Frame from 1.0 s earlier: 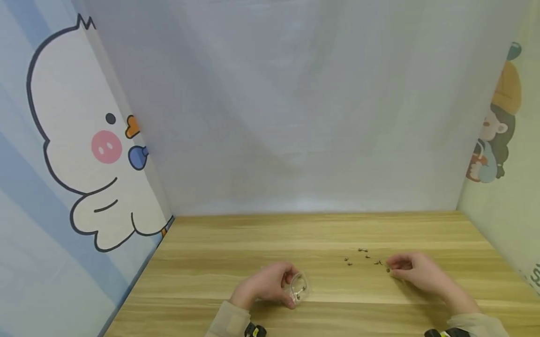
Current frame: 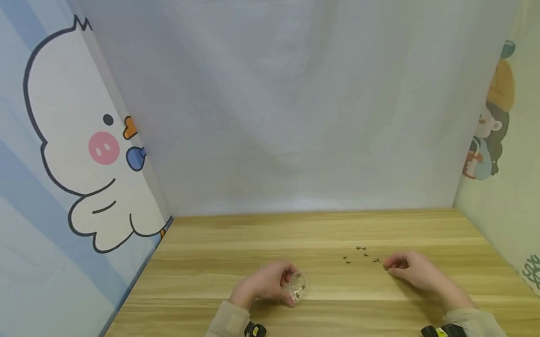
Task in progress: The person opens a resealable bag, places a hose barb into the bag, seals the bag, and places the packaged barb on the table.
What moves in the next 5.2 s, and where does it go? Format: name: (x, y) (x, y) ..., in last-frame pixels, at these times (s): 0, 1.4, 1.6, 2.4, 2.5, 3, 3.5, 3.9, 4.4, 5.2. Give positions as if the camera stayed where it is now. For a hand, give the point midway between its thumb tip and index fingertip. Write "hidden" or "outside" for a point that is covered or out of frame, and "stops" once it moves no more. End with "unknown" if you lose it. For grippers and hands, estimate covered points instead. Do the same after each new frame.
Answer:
small metal tack: (386, 269) (386, 270) (386, 270) (348, 277) (343, 277) (316, 278) (299, 278) (298, 289) hidden hidden
right hand: (376, 262) (375, 265) (375, 265) (341, 273) (335, 273) (310, 274) (295, 273) (296, 274) (298, 272) (335, 262)

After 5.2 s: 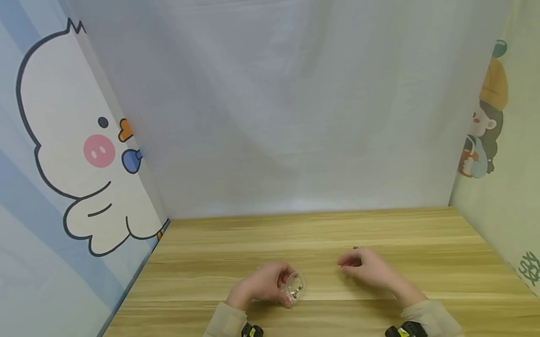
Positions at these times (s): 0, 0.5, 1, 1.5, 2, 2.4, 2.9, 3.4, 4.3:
small metal tack: (374, 259) (374, 259) (374, 259) (375, 258) (377, 259) (378, 260) (380, 259) (378, 259) (354, 259)
right hand: (332, 262) (359, 251) (367, 250) (364, 254) (367, 255) (368, 255) (369, 253) (369, 254) (347, 256)

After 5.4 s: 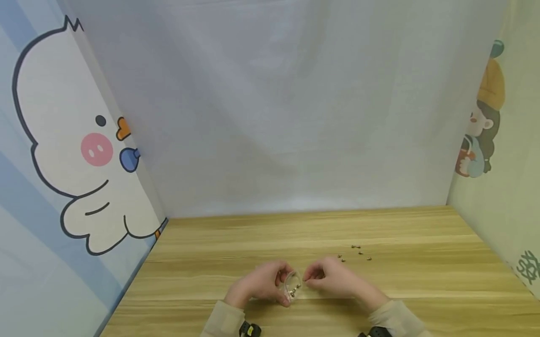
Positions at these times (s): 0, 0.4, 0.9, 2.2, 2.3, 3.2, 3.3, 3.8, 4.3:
small metal tack: (304, 282) (296, 287) (293, 289) hidden hidden hidden hidden hidden hidden
right hand: (301, 276) (294, 282) (290, 283) (302, 272) (304, 272) (344, 253) (348, 252) (358, 251) (359, 253)

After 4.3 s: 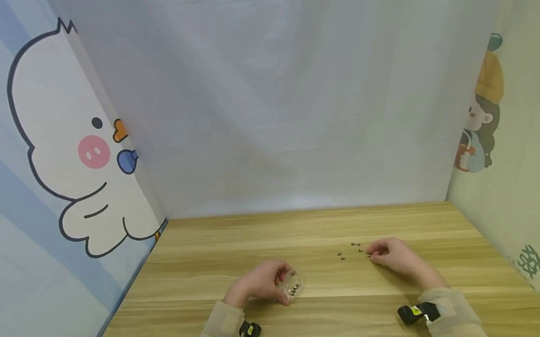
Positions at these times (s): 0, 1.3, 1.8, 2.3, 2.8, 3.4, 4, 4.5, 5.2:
small metal tack: (369, 256) (368, 257) (364, 260) (352, 264) (332, 271) (310, 276) (296, 275) stops
right hand: (359, 251) (359, 253) (355, 254) (345, 260) (327, 267) (305, 272) (291, 271) stops

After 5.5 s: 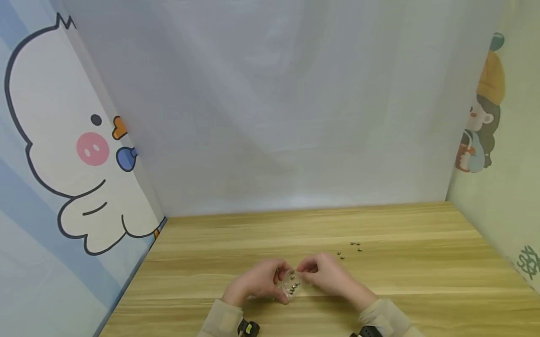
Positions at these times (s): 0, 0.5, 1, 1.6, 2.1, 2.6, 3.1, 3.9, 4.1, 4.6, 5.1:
small metal tack: (359, 250) (359, 250) (359, 250) (359, 250) (357, 251) (357, 252) (350, 255) (329, 264) (324, 267) (307, 279) (295, 279)
right hand: (294, 269) (299, 266) (336, 241) (350, 246) (350, 247) (349, 247) (342, 250) (324, 261) (318, 264) (303, 275) (292, 274)

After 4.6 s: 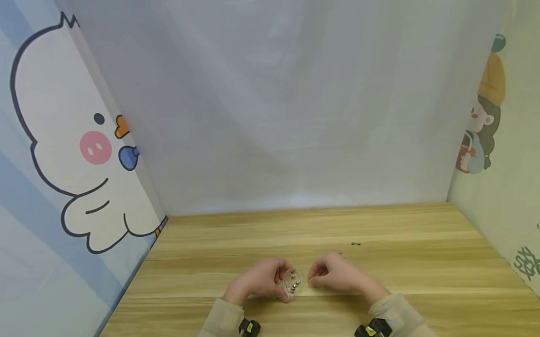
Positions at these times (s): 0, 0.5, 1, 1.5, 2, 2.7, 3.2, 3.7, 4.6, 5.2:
small metal tack: (309, 279) (297, 278) (294, 274) (294, 275) (295, 280) hidden hidden hidden hidden hidden
right hand: (305, 275) (293, 274) (291, 269) (291, 268) (295, 266) (330, 239) (347, 236) (348, 239) stops

